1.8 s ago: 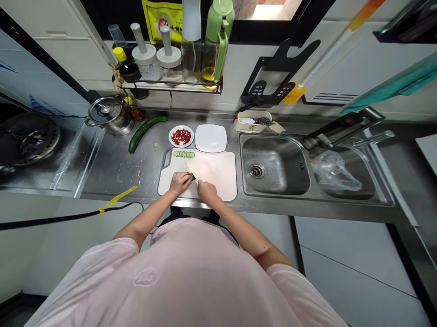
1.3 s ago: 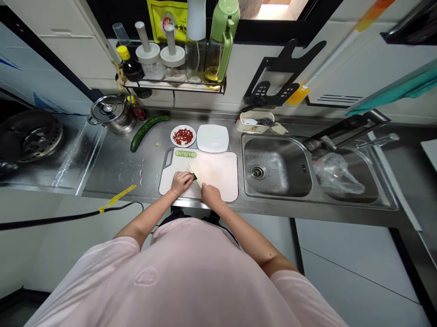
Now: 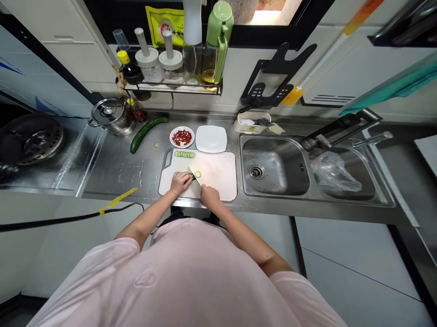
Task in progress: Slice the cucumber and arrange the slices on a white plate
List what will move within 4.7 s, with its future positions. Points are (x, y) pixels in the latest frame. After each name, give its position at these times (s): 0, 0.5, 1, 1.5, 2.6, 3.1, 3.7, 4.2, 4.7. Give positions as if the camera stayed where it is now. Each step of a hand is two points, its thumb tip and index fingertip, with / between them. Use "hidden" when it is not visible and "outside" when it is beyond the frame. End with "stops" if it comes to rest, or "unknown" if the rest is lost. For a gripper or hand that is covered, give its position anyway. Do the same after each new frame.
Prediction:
kitchen knife: (197, 181) (196, 176) (198, 181) (202, 187) (212, 188) (217, 186) (219, 182) stops
left hand: (192, 179)/(192, 178) (192, 179)/(192, 178) (192, 178)/(192, 178) (192, 178)/(193, 177) (192, 177)/(192, 175) (192, 175)/(192, 172) (199, 175)/(199, 174) stops
right hand: (205, 191)/(203, 191) (204, 188)/(202, 189) (206, 191)/(204, 192) (209, 198)/(209, 199) (219, 201)/(219, 203) (223, 199)/(223, 201) (224, 196)/(224, 198) stops

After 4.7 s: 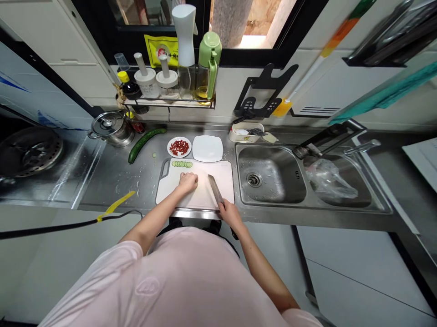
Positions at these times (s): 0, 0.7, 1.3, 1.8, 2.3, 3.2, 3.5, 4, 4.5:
kitchen knife: (216, 190) (215, 189) (215, 187) (215, 188) (213, 189) (212, 191) (212, 191) (212, 191) (204, 189)
round cucumber slice: (197, 180) (191, 165) stops
left hand: (195, 183)/(196, 183) (190, 165)/(191, 164) (189, 164)/(191, 161) (190, 163)/(191, 164) (184, 180)/(185, 179) (184, 185)/(185, 185) (183, 185)/(184, 185) (183, 185)/(184, 185) (186, 187)/(187, 185)
right hand: (221, 204)/(220, 206) (220, 202)/(219, 204) (220, 201)/(219, 203) (220, 201)/(219, 203) (218, 201)/(217, 204) (217, 204)/(216, 207) (217, 204)/(216, 206) (217, 204)/(217, 206) (211, 202)/(212, 203)

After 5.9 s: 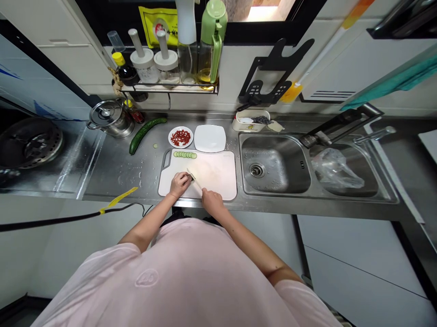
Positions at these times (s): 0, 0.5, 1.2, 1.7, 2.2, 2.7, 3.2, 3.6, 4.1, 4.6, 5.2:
kitchen knife: (196, 184) (195, 182) (191, 174) (195, 180) (190, 172) (194, 179) (191, 174) (195, 180) (193, 176) stops
right hand: (206, 195)/(204, 195) (204, 192)/(203, 192) (199, 184)/(198, 185) (201, 188)/(201, 189) (198, 183)/(197, 183) (201, 187)/(200, 188) (199, 183)/(198, 184) (203, 190)/(202, 191) (201, 187)/(200, 188) (202, 189)/(201, 189) (201, 186)/(199, 186)

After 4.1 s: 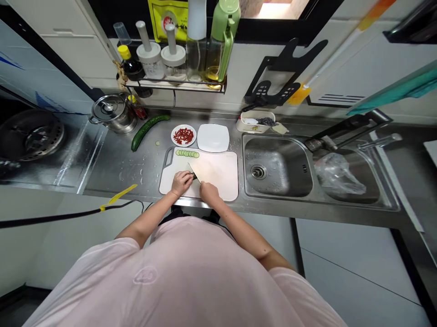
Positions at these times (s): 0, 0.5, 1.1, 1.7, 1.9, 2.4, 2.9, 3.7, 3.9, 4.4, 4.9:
kitchen knife: (195, 175) (196, 175) (194, 173) (200, 182) (198, 179) (195, 173) (200, 182) (205, 189) (205, 189) (209, 192) (209, 182)
short cut cucumber piece: (190, 177) (191, 183) (190, 182) (190, 183) (190, 183) (189, 184) (191, 185) stops
right hand: (202, 187)/(202, 188) (204, 189)/(203, 189) (202, 186)/(201, 185) (208, 194)/(207, 195) (206, 192)/(205, 192) (203, 186)/(201, 185) (209, 196)/(208, 195) (214, 202)/(213, 202) (214, 203)/(214, 203) (217, 202)/(217, 204) (219, 192)/(220, 189)

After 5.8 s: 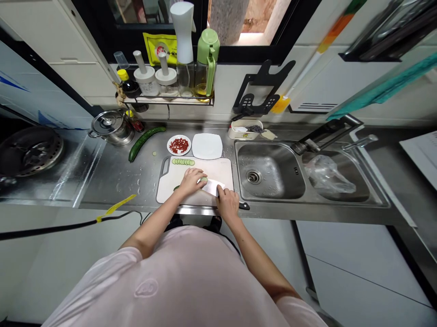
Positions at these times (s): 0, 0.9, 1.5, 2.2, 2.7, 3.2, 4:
kitchen knife: (212, 187) (216, 188) (215, 186) (222, 179) stops
short cut cucumber piece: (176, 188) (176, 188) (176, 188) (183, 186) (171, 176) (154, 171) (155, 173)
round cucumber slice: (203, 180) (194, 163) stops
left hand: (207, 182)/(208, 177) (192, 163)/(192, 160) (193, 161)/(193, 161) (186, 193)/(188, 181) (175, 180)/(173, 172) (158, 173)/(153, 169) (186, 168)/(186, 162)
right hand: (218, 197)/(218, 186) (225, 199)/(227, 190) (225, 199)/(225, 191) (227, 191)/(227, 191) stops

